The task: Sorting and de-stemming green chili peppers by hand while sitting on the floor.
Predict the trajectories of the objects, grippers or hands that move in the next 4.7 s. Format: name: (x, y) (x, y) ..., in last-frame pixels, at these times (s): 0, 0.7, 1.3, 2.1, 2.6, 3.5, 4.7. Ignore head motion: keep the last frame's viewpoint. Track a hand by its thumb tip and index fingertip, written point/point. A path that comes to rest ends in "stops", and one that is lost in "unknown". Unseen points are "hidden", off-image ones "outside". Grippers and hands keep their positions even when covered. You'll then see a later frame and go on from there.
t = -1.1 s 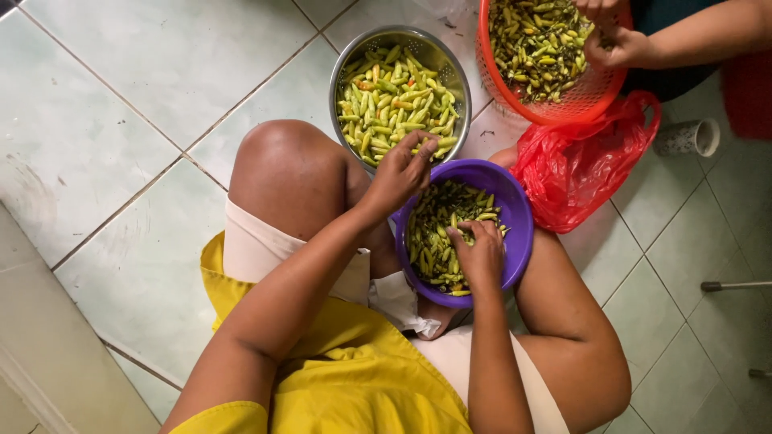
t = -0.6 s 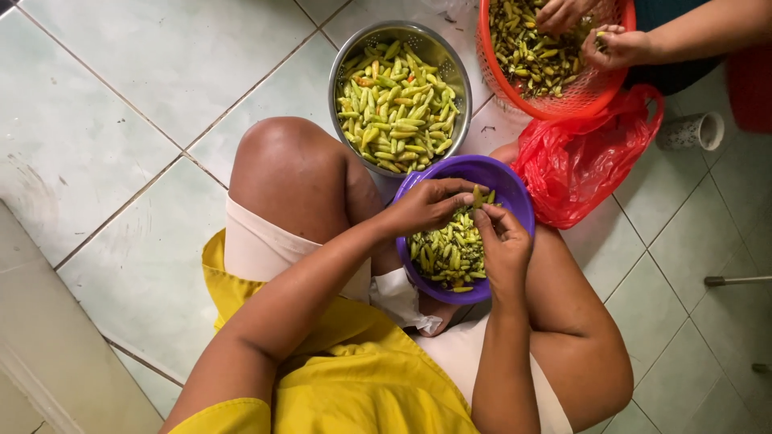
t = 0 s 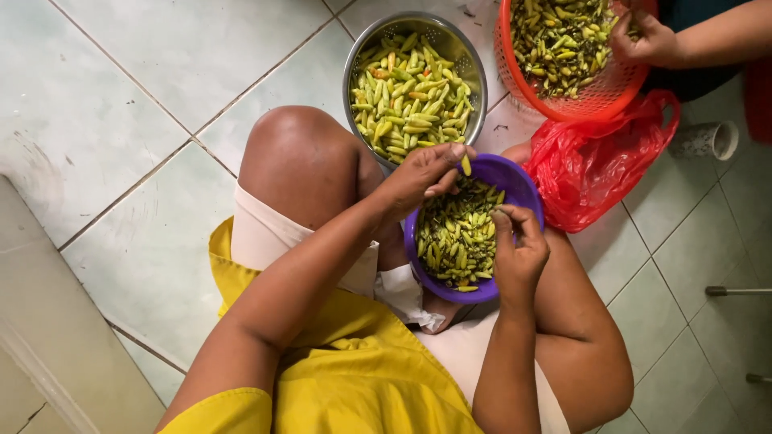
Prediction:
light green chili pepper: hidden (472, 209) (489, 201) (466, 167) (467, 169) hidden hidden
left hand: (456, 150)/(476, 157) (441, 129)/(439, 92) (487, 197)/(502, 204) (466, 166)/(485, 166) (469, 170)/(487, 173) (484, 185)/(500, 186) (482, 213)/(495, 188)
right hand: (495, 217)/(496, 212) (474, 221)/(479, 208) (486, 210)/(484, 210) (461, 213)/(463, 203) (495, 221)/(500, 210) (486, 198)/(497, 189) (502, 182)/(485, 170)

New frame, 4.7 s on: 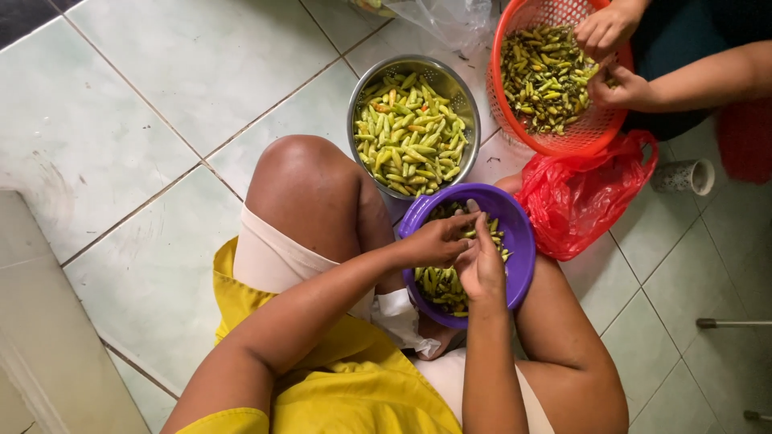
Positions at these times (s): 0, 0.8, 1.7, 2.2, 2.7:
left hand: (468, 243)/(479, 220) (434, 200)/(441, 165) (449, 232)/(467, 226) (457, 243)/(470, 233) (454, 256)/(468, 248)
right hand: (485, 215)/(469, 204) (481, 255)/(478, 245) (483, 251)/(489, 244) (482, 244)/(481, 244) (478, 255)/(474, 252)

